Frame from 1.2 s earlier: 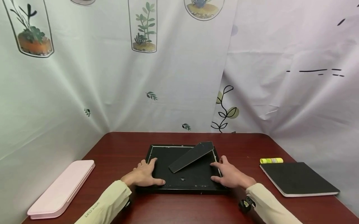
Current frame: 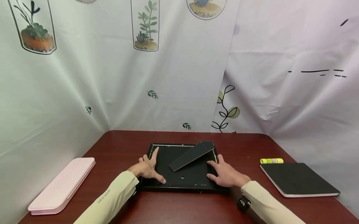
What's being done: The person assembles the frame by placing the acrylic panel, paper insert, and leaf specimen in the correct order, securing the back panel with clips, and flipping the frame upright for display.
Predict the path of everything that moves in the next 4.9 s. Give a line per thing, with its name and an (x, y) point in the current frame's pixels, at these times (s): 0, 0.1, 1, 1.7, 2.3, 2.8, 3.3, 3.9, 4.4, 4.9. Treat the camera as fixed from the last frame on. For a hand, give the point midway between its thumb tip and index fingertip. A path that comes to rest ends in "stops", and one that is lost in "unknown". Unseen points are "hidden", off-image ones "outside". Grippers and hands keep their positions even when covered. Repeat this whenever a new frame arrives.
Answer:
black picture frame with leaf specimens: (183, 167) (183, 167) (181, 162) (171, 154) (177, 138) (177, 136) (180, 132) (173, 126) (174, 127) (175, 129)
left hand: (158, 166) (158, 166) (145, 156) (139, 137) (160, 112) (165, 115) (174, 117) (170, 128) (166, 136) (178, 141)
right hand: (206, 172) (206, 172) (210, 174) (197, 174) (187, 168) (187, 149) (184, 135) (182, 148) (187, 151) (184, 154)

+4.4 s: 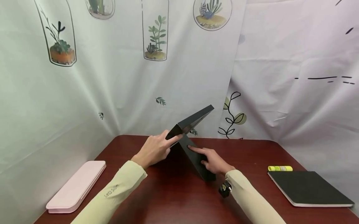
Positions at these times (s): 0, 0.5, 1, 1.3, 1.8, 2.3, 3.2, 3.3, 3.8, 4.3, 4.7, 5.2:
black picture frame with leaf specimens: (181, 132) (182, 134) (181, 137) (181, 137) (183, 138) (188, 138) (179, 144) (179, 144) (186, 146) (187, 145) (189, 139) (190, 137)
left hand: (173, 141) (184, 146) (182, 157) (174, 167) (166, 182) (177, 190) (193, 203) (189, 199) (159, 148) (156, 150) (161, 147) (162, 151)
right hand: (193, 156) (191, 159) (196, 153) (197, 150) (207, 134) (218, 122) (203, 144) (203, 144) (211, 142) (211, 145) (213, 141) (214, 151)

